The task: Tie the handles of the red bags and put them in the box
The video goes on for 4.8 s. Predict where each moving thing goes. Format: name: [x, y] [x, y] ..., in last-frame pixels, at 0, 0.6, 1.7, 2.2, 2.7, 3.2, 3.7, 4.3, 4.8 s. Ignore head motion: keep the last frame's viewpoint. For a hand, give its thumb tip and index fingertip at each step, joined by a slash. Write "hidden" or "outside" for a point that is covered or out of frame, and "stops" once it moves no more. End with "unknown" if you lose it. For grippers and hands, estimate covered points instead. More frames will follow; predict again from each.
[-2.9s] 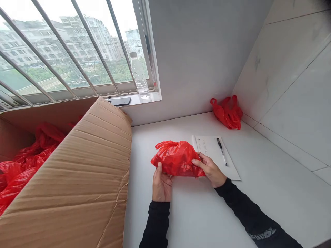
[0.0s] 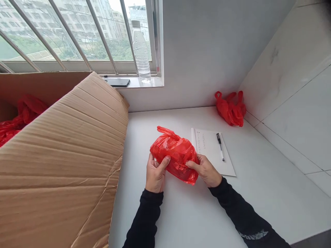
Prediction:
left hand: [170, 156]/[161, 143] [177, 159]/[166, 143] [178, 161]/[170, 144] [179, 162]/[171, 146] [177, 159]/[171, 146] [173, 157]/[170, 148] [171, 156]/[170, 147] [172, 156]/[167, 146] [174, 157]/[171, 147]
right hand: [186, 161]/[181, 159] [185, 158]/[182, 157] [186, 158]/[184, 160] [187, 158]/[185, 162] [183, 163]/[181, 163] [181, 168]/[180, 166] [182, 169]/[180, 166] [183, 172]/[177, 159] [187, 163]/[186, 163]

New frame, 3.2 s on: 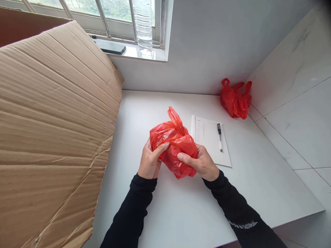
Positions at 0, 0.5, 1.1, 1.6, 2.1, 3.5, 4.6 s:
red plastic bag: [174, 146] [173, 146] [171, 143] [177, 145] [168, 139] stops
left hand: [171, 142]/[168, 133] [169, 141]/[168, 132] [169, 141]/[164, 130] [172, 142]/[169, 131] [169, 139]/[157, 129] [174, 138]/[172, 131] [170, 138]/[169, 132]
right hand: [179, 155]/[177, 152] [179, 156]/[177, 153] [180, 159]/[174, 145] [186, 151]/[184, 150] [194, 142]/[199, 136] [188, 144]/[187, 148] [183, 149]/[183, 149]

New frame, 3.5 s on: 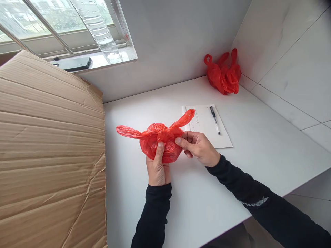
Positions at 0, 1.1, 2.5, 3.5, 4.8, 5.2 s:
red plastic bag: [161, 142] [159, 143] [163, 140] [162, 139] [163, 140] [168, 140]
left hand: [163, 141]/[161, 133] [158, 141]/[158, 134] [172, 146]/[169, 137] [174, 147]/[168, 137] [173, 145]/[161, 132] [177, 145]/[164, 130]
right hand: [176, 143]/[179, 145] [173, 149]/[175, 148] [179, 137]/[186, 146] [180, 135]/[187, 145] [183, 132]/[191, 126] [182, 133]/[183, 137]

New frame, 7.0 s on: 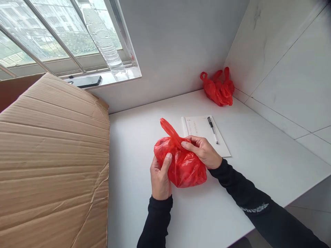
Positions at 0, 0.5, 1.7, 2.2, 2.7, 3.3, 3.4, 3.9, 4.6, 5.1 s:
red plastic bag: [181, 162] [183, 158] [171, 148] [172, 150] [175, 152] [175, 149] [175, 147] [179, 140] [168, 150] [170, 150]
left hand: [170, 154]/[168, 144] [170, 158]/[167, 148] [166, 156]/[162, 147] [169, 156]/[161, 143] [171, 156]/[161, 145] [165, 155]/[156, 146] [163, 155]/[159, 149] [171, 151]/[174, 145] [164, 151]/[164, 145] [155, 150]/[163, 143]
right hand: [182, 143]/[180, 147] [186, 137]/[184, 141] [170, 162]/[170, 141] [173, 154]/[173, 144] [178, 148]/[173, 145] [181, 144]/[177, 142] [183, 142]/[179, 141] [190, 135]/[186, 131] [179, 152]/[177, 135] [181, 147]/[179, 136]

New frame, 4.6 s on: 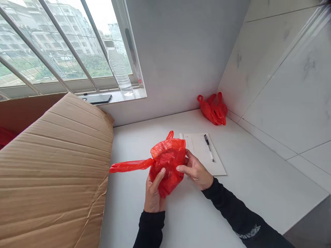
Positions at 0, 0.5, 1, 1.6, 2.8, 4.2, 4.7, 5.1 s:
red plastic bag: [168, 164] [169, 164] [171, 164] [174, 169] [180, 166] [178, 167] [174, 167] [166, 165]
left hand: [164, 165]/[163, 159] [155, 164]/[163, 157] [162, 170]/[162, 164] [160, 165]/[163, 162] [175, 174]/[170, 160] [166, 167]/[169, 162] [164, 166]/[163, 161] [162, 167]/[159, 161]
right hand: [177, 166]/[176, 150] [179, 162]/[178, 151] [180, 158]/[178, 151] [182, 154]/[176, 155] [186, 151]/[183, 147] [186, 151]/[182, 147] [185, 152]/[183, 148] [171, 172]/[173, 167]

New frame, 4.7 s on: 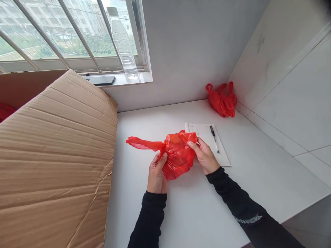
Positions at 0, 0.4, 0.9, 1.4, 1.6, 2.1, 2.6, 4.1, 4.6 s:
red plastic bag: [178, 155] [171, 152] [173, 153] [170, 154] [171, 156] [173, 157] [174, 157] [176, 158] [176, 158]
left hand: [168, 153]/[167, 148] [167, 154]/[163, 148] [172, 153]/[171, 150] [167, 152]/[166, 148] [167, 152]/[167, 148] [172, 154]/[169, 150] [176, 158]/[171, 149] [178, 160]/[173, 148] [178, 160]/[174, 148]
right hand: [190, 141]/[188, 137] [175, 160]/[177, 155] [180, 159]/[176, 159] [179, 157]/[175, 155] [178, 155]/[177, 151] [179, 155]/[179, 157] [181, 152]/[182, 157] [183, 150]/[185, 158] [183, 150]/[186, 158]

